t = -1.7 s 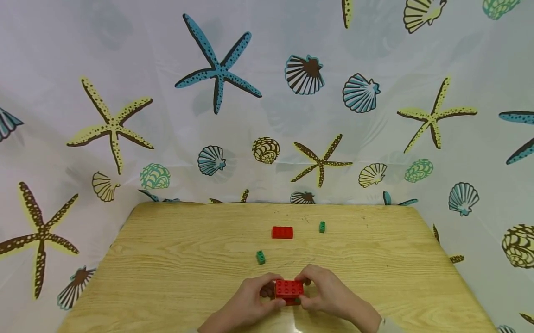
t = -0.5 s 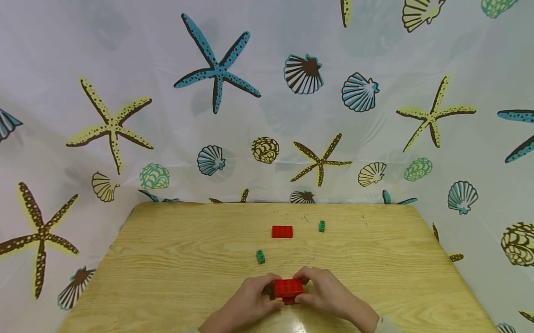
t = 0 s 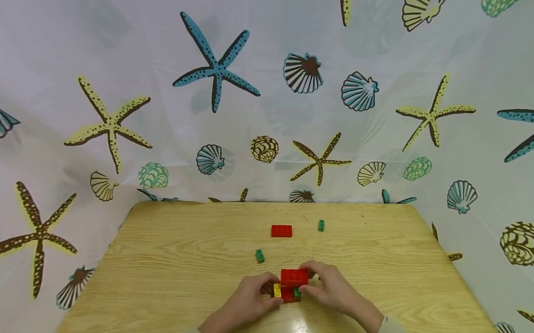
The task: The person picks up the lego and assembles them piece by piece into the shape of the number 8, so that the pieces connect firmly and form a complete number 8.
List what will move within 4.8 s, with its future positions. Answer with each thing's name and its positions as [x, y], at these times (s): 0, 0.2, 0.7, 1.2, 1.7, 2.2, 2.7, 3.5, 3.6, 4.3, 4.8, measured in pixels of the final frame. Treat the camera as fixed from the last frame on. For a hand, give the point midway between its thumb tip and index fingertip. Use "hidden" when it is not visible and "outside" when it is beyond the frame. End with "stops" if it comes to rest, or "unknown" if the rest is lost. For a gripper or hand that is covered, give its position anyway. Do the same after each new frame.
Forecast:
red lego brick: [294, 277] [292, 283] [290, 286] stops

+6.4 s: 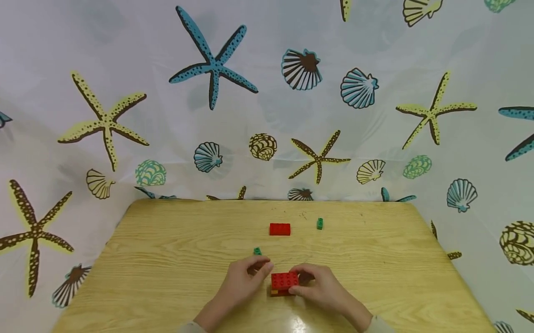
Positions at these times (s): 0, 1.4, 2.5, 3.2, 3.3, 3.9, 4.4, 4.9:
red lego brick: [285, 280] [282, 269] stops
red lego base with yellow and green bricks: [282, 292] [280, 281] stops
small green lego brick: [257, 252] [258, 253] [261, 254] [269, 260] [270, 260] stops
left hand: [258, 253] [248, 245] [251, 245] [259, 250] stops
right hand: [273, 269] [271, 259] stops

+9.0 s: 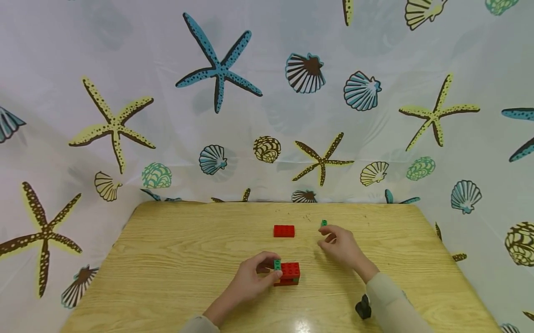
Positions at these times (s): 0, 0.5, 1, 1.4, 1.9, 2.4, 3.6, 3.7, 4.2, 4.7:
small green lego brick: [324, 224] [324, 226] [324, 224] [325, 224] [325, 224] [324, 223] [315, 235] [314, 236] [311, 246] [303, 255]
right hand: [300, 229] [303, 222] [305, 218] [305, 217] [305, 217] [304, 218] [295, 229] [294, 230] [290, 239] [283, 247]

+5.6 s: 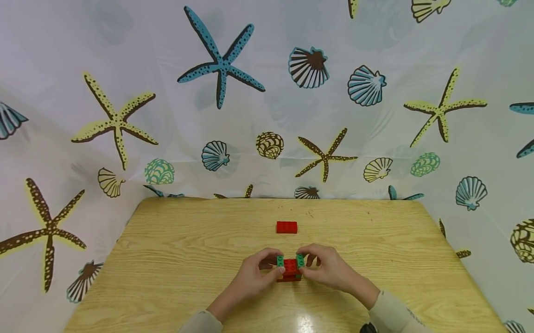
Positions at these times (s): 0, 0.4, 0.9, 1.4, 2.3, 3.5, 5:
left hand: [269, 251] [269, 251] [269, 252] [270, 252] [270, 249] [263, 222] [268, 222]

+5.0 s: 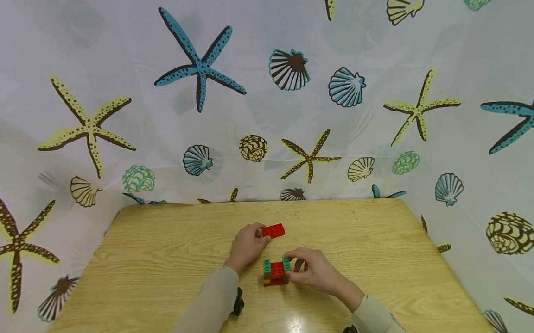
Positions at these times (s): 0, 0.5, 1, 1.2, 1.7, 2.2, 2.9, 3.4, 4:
red lego brick: [273, 230] [271, 230] [274, 235] [273, 239] [272, 246] [275, 255] [277, 261] stops
left hand: [254, 225] [252, 224] [254, 230] [254, 233] [252, 238] [254, 246] [256, 251] stops

